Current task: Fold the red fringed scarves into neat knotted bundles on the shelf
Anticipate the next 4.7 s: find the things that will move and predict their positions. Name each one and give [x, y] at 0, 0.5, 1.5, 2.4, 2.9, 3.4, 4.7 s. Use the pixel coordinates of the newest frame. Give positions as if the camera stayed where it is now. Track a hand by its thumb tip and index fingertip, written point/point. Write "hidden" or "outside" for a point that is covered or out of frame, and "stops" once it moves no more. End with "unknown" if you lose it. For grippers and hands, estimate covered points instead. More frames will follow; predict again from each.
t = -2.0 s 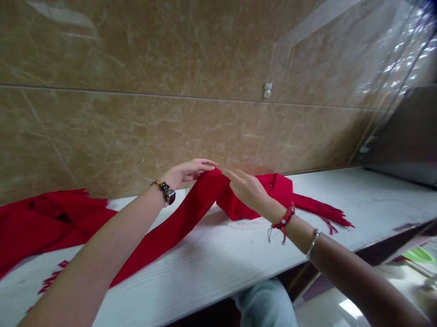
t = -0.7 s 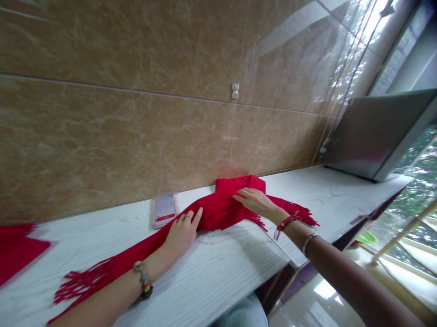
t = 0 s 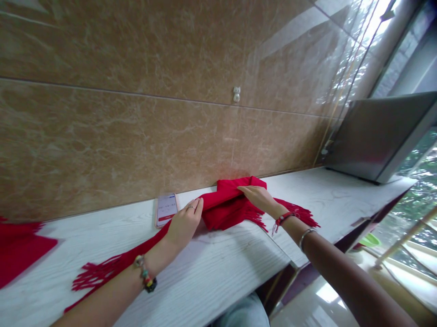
red fringed scarf: [213, 209] [215, 212] [186, 230] [170, 235] [173, 234] [170, 234] [167, 245]
left hand: [191, 213]/[204, 199] [193, 232]/[212, 219] [150, 279]/[164, 254] [111, 271]/[144, 254] [130, 270]/[137, 266] [125, 256]/[141, 244] [124, 273]/[138, 270]
right hand: [245, 192]/[237, 188] [251, 202]/[240, 195] [222, 213]/[215, 209] [183, 247]/[161, 249] [177, 242]/[167, 239] [174, 244]/[166, 241] [175, 246]/[174, 250]

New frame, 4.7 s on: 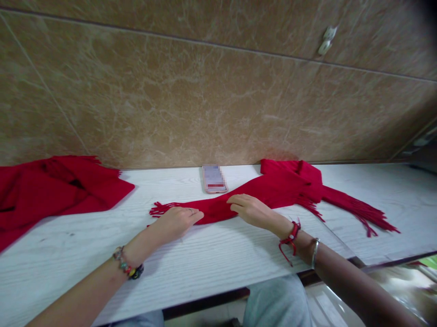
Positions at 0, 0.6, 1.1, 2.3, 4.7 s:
red fringed scarf: [225, 206] [222, 206] [222, 204] [232, 200] [287, 189]
left hand: [192, 219]/[201, 220] [204, 220]/[204, 215] [200, 213]/[198, 204] [186, 209]/[184, 207] [274, 203]/[282, 181]
right hand: [234, 209]/[231, 212] [230, 215]/[228, 216] [231, 213]/[226, 212] [199, 223]/[199, 223] [304, 172]/[298, 173]

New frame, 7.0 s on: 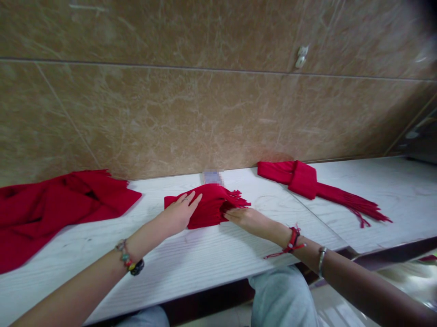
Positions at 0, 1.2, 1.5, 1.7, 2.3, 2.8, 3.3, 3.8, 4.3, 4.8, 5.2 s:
red fringed scarf: [208, 205] [182, 212] [186, 213] [182, 213] [175, 210] [179, 206] [175, 206] [172, 209] [171, 210] [169, 212] [157, 217]
left hand: [185, 213]/[201, 197] [168, 226]/[174, 198] [170, 223]/[182, 209] [164, 224]/[174, 209] [226, 218]/[230, 207] [219, 212]/[224, 211] [224, 216]/[224, 217] [228, 225]/[234, 211] [228, 224]/[234, 211] [228, 229]/[231, 214] [142, 220]/[142, 200]
right hand: [234, 220]/[224, 217] [235, 215]/[230, 200] [243, 209]/[239, 197] [248, 203]/[244, 194] [240, 197]/[234, 192] [243, 204]/[238, 203] [242, 210]/[245, 213] [245, 212]/[240, 193] [237, 206]/[231, 193] [253, 196]/[248, 188] [193, 220]/[184, 203]

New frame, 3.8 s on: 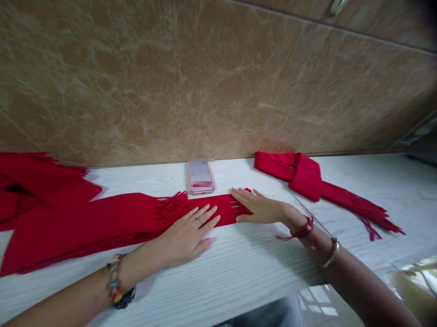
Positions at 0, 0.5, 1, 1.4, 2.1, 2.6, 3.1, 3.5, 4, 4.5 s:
red fringed scarf: [130, 219] [127, 222] [130, 220] [94, 239] [108, 236] [138, 225] [160, 223] [166, 213] [169, 218] [146, 217]
left hand: [211, 242]/[220, 220] [211, 242]/[221, 221] [210, 251]/[216, 226] [60, 250]/[68, 211] [33, 271]/[51, 223] [51, 227]/[77, 198] [86, 226]/[137, 219] [105, 210]/[144, 206] [121, 233]/[162, 217] [225, 229]/[226, 208]
right hand: [236, 221]/[230, 193] [225, 214]/[219, 194] [246, 198]/[241, 186] [156, 243]/[144, 214] [182, 217]/[167, 213] [187, 214]/[170, 209] [239, 213]/[227, 209] [247, 197]/[234, 192] [243, 206]/[230, 201] [244, 208]/[232, 201]

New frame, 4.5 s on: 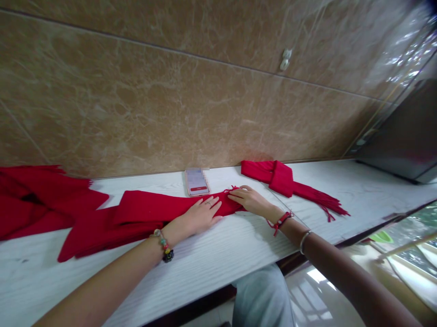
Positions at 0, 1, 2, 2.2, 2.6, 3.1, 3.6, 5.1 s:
right hand: [235, 203]/[226, 198] [244, 190]/[241, 193] [229, 215]/[224, 192] [239, 210]/[234, 190] [235, 217]/[227, 191] [240, 195]/[233, 188] [264, 202]/[261, 205] [233, 197]/[227, 185]

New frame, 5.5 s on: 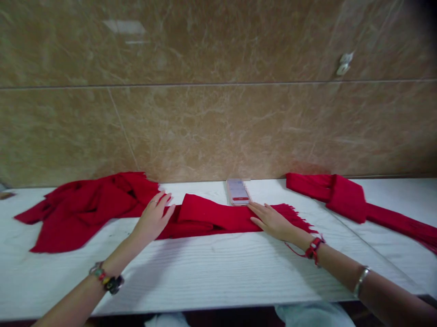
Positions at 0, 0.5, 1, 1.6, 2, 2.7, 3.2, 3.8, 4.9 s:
red fringed scarf: [208, 218] [205, 218] [198, 222] [207, 222] [199, 225] [202, 224] [222, 221] [214, 223] [208, 224]
left hand: [174, 207]/[173, 196] [145, 208]/[143, 205] [118, 210]/[118, 200] [180, 203]/[181, 201] [165, 246]/[169, 213] [161, 235]/[164, 211] [146, 235]/[150, 213] [95, 232]/[104, 211] [83, 233]/[82, 214]
right hand: [250, 220]/[245, 207] [254, 221]/[246, 208] [254, 222]/[247, 208] [240, 193]/[238, 186] [218, 238]/[211, 221] [223, 241]/[214, 220] [256, 238]/[243, 218] [257, 236]/[245, 218] [246, 245]/[233, 220]

